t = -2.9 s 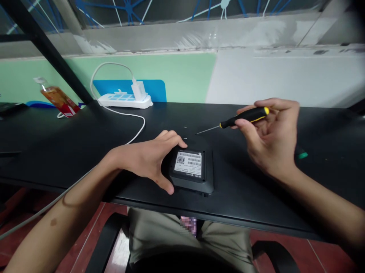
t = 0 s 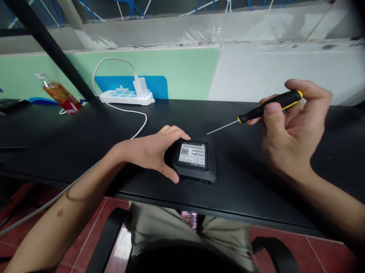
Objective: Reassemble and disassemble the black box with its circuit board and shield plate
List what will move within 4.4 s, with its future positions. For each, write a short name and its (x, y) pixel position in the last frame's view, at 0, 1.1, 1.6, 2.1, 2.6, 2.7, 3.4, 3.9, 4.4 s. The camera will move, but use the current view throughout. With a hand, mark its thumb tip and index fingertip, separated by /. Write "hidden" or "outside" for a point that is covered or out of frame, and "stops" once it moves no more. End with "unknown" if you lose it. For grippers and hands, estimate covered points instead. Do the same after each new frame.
black and yellow screwdriver: (261, 111) (229, 119) (235, 116) (234, 126) (230, 129) (231, 129) (241, 126) (260, 114) (265, 111)
black box with white label: (193, 159) (197, 169) (196, 169) (204, 167) stops
tiny screw: hidden hidden (191, 134) (189, 158) (190, 159) (191, 159) (200, 161) (216, 149) hidden
left hand: (177, 184)/(192, 142) (186, 169)/(190, 138) (172, 180)/(179, 148) (179, 186)/(189, 147) (188, 165)/(189, 146) (190, 162)/(189, 146) (191, 166)/(189, 146) (184, 193)/(200, 152) (181, 199)/(202, 153)
right hand: (264, 108)/(282, 87) (229, 121)/(241, 105) (240, 114)/(250, 101) (244, 116)/(245, 100) (240, 122)/(240, 105) (239, 124)/(240, 105) (249, 114)/(250, 98) (269, 100)/(273, 80) (277, 100)/(281, 75)

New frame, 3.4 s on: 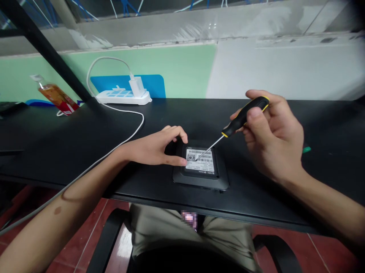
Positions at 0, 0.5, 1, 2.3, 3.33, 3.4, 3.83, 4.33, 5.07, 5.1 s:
black and yellow screwdriver: (237, 124) (256, 111) (262, 108) (258, 108) (260, 108) (259, 107) (260, 107) (258, 107) hidden hidden
black box with white label: (201, 166) (201, 166) (201, 166) (201, 166) (202, 161) (203, 161) (202, 161) (202, 161) (201, 156) (200, 156)
tiny screw: (196, 160) (212, 148) hidden hidden hidden hidden hidden hidden hidden hidden
left hand: (187, 166)/(186, 145) (181, 193)/(196, 151) (178, 199)/(199, 152) (178, 196)/(198, 151) (181, 190)/(198, 144) (181, 189)/(198, 144) (181, 189)/(197, 144) (181, 189)/(198, 144) (184, 183)/(196, 141) (183, 183)/(195, 140)
right hand: (245, 111)/(246, 94) (265, 96)/(269, 76) (273, 96)/(278, 70) (263, 106)/(283, 69) (273, 99)/(290, 63) (267, 101)/(288, 64) (267, 103)/(294, 64) (258, 105)/(284, 66) unknown

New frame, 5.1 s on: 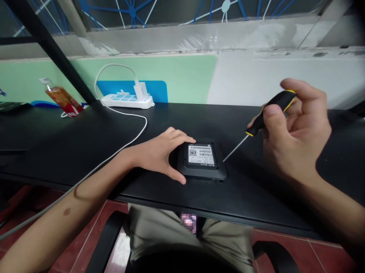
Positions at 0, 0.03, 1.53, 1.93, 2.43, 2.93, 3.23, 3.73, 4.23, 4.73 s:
black and yellow screwdriver: hidden hidden (254, 125) (259, 127) (257, 126) (254, 125) (258, 127) (257, 126) (256, 126) (243, 125)
left hand: (185, 185)/(197, 144) (185, 185)/(197, 144) (184, 184)/(197, 143) (185, 185)/(197, 143) (184, 185)/(197, 143) (185, 185)/(196, 143) (185, 185)/(197, 143) (185, 186)/(197, 143) (184, 185)/(194, 136) (193, 186)/(197, 130)

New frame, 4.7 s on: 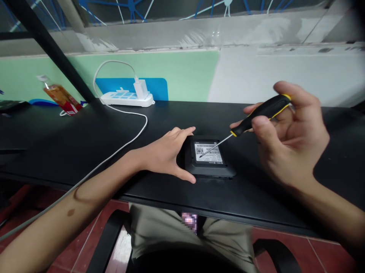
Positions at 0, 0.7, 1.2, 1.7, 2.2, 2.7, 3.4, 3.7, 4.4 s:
black and yellow screwdriver: (249, 123) (239, 126) (242, 129) (240, 127) (239, 126) (239, 127) (240, 127) (246, 125) (266, 110)
right hand: (248, 124)/(281, 84) (251, 126)/(264, 88) (248, 126)/(259, 97) (253, 126)/(264, 89) (253, 126)/(261, 92) (251, 129)/(263, 92) (237, 131)/(260, 95) (240, 127)/(270, 94) (264, 105)/(294, 73)

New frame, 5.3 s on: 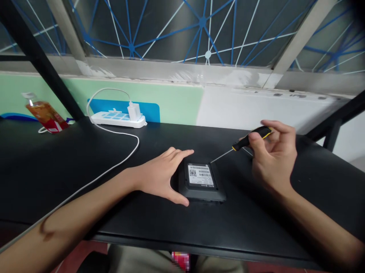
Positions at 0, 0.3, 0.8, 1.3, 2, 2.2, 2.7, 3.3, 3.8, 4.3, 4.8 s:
black and yellow screwdriver: (245, 141) (244, 142) (245, 142) (246, 142) (247, 144) (244, 141) (249, 145) (242, 148) (244, 151) stops
black box with white label: (201, 180) (201, 181) (201, 181) (201, 181) (201, 181) (201, 181) (198, 176) stops
left hand: (186, 206)/(194, 151) (187, 207)/(194, 152) (188, 207)/(194, 152) (188, 207)/(194, 152) (187, 207)/(195, 153) (187, 208)/(193, 152) (185, 203)/(192, 150) (185, 199)/(190, 149) stops
right hand: (248, 134)/(260, 122) (250, 135)/(258, 121) (251, 138)/(259, 122) (251, 137)/(263, 125) (242, 140)/(259, 121) (241, 138)/(258, 116) (246, 139)/(268, 117) (244, 144)/(257, 124) (242, 141)/(256, 130) (244, 142)/(257, 126) (247, 140)/(255, 127)

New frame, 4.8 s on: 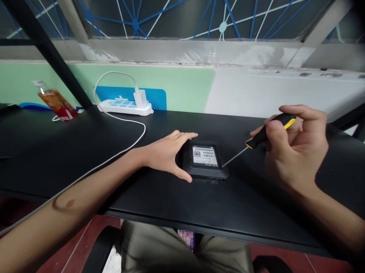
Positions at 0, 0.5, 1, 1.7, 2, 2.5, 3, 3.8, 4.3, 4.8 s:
black and yellow screwdriver: (262, 136) (263, 136) (264, 136) (272, 129) (248, 139) (243, 140) (241, 139) stops
black box with white label: (205, 160) (205, 160) (205, 160) (208, 162) (213, 166) stops
left hand: (191, 185)/(197, 135) (191, 183)/(199, 135) (191, 184)/(196, 134) (195, 188)/(200, 138) (198, 193)/(205, 140) (201, 190)/(205, 140) stops
right hand: (266, 123)/(277, 108) (267, 124)/(278, 109) (267, 126)/(279, 106) (276, 122)/(311, 94) (248, 135)/(271, 112) (246, 138)/(266, 118) (251, 134)/(259, 119) (264, 134)/(260, 119) (254, 132)/(257, 120) (248, 134)/(255, 118)

